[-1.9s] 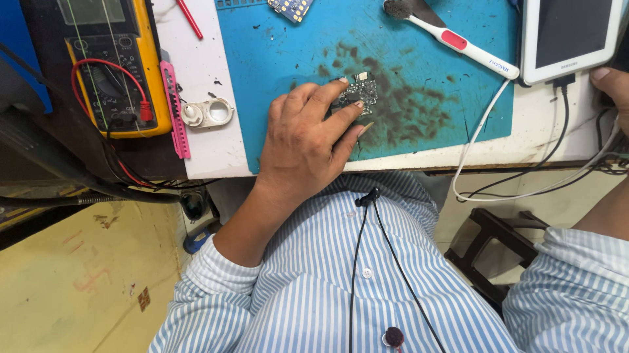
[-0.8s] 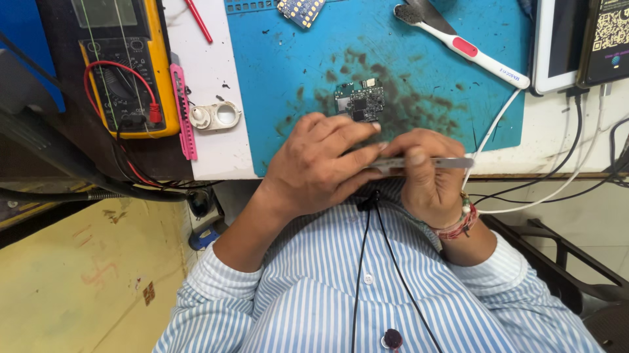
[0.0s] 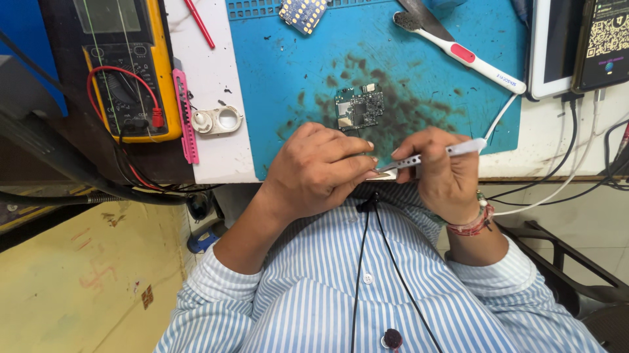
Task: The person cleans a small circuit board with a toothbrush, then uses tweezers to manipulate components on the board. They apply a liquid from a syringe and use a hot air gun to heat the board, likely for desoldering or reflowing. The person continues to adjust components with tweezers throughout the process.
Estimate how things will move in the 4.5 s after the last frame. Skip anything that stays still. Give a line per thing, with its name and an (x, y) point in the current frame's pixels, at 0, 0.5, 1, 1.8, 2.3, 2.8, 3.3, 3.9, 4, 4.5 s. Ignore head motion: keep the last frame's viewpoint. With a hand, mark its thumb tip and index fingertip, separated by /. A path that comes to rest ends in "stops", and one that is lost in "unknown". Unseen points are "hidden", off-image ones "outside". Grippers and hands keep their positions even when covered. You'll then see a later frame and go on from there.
metal tweezers: (430, 157) hidden hidden (425, 144) (419, 134) (412, 132) stops
black smartphone: (604, 44) (604, 44) (601, 32) (589, 47) stops
left hand: (373, 175)/(371, 164) (368, 152)/(356, 134) (365, 146)/(355, 123) (358, 138)/(354, 94) (360, 139)/(356, 110) stops
right hand: (435, 148)/(402, 153) (628, 54)/(601, 46) (548, 70)/(601, 61) (419, 134)/(409, 113) (402, 123)/(410, 107) (394, 120)/(401, 110) (392, 120)/(398, 107) stops

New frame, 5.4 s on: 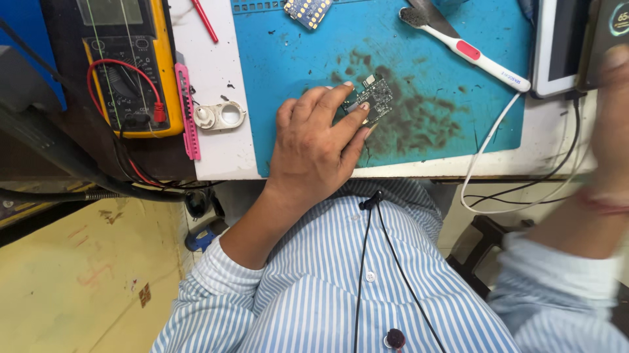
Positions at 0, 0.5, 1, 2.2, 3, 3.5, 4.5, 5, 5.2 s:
metal tweezers: hidden hidden hidden hidden (436, 123) (439, 122) (609, 135) (607, 131) (608, 130)
right hand: (601, 68)/(596, 61) (607, 65)/(599, 62) (616, 61)/(606, 56) (624, 47)/(606, 43) (418, 105)/(423, 92) (415, 109)/(425, 92) (579, 109)/(612, 87) (572, 114)/(621, 91) (572, 114)/(622, 93)

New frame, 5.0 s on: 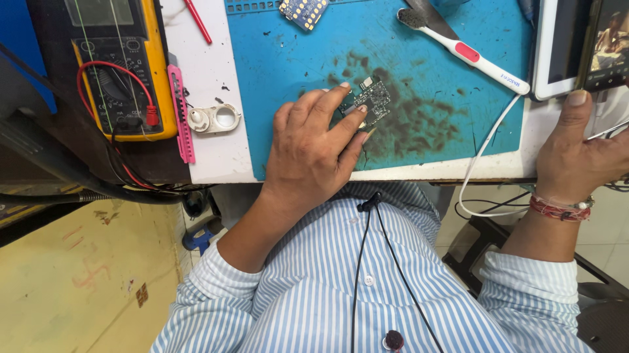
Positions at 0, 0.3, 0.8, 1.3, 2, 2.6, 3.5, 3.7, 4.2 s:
metal tweezers: (607, 132) (608, 131) (570, 153) (582, 129) (598, 98) (425, 128) stops
right hand: (572, 116)/(621, 93) (571, 115)/(623, 94) (538, 119)/(588, 103) (558, 74)/(612, 43) (567, 87)/(604, 57) (406, 121)/(416, 99) (408, 121)/(410, 110) stops

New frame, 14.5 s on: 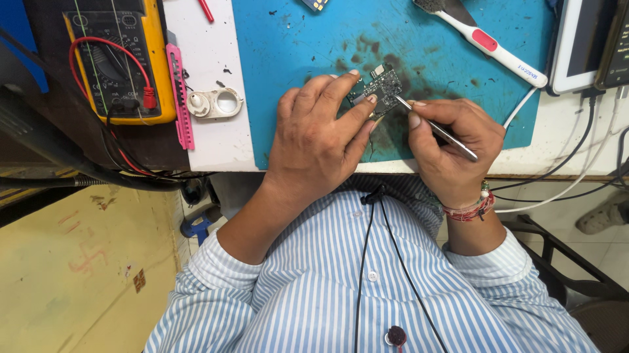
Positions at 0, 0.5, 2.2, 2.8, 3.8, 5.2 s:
right hand: (416, 115)/(418, 109) (417, 116)/(418, 110) (419, 115)/(423, 114) (423, 116)/(426, 116) (425, 118)/(429, 119) (418, 122)/(423, 119)

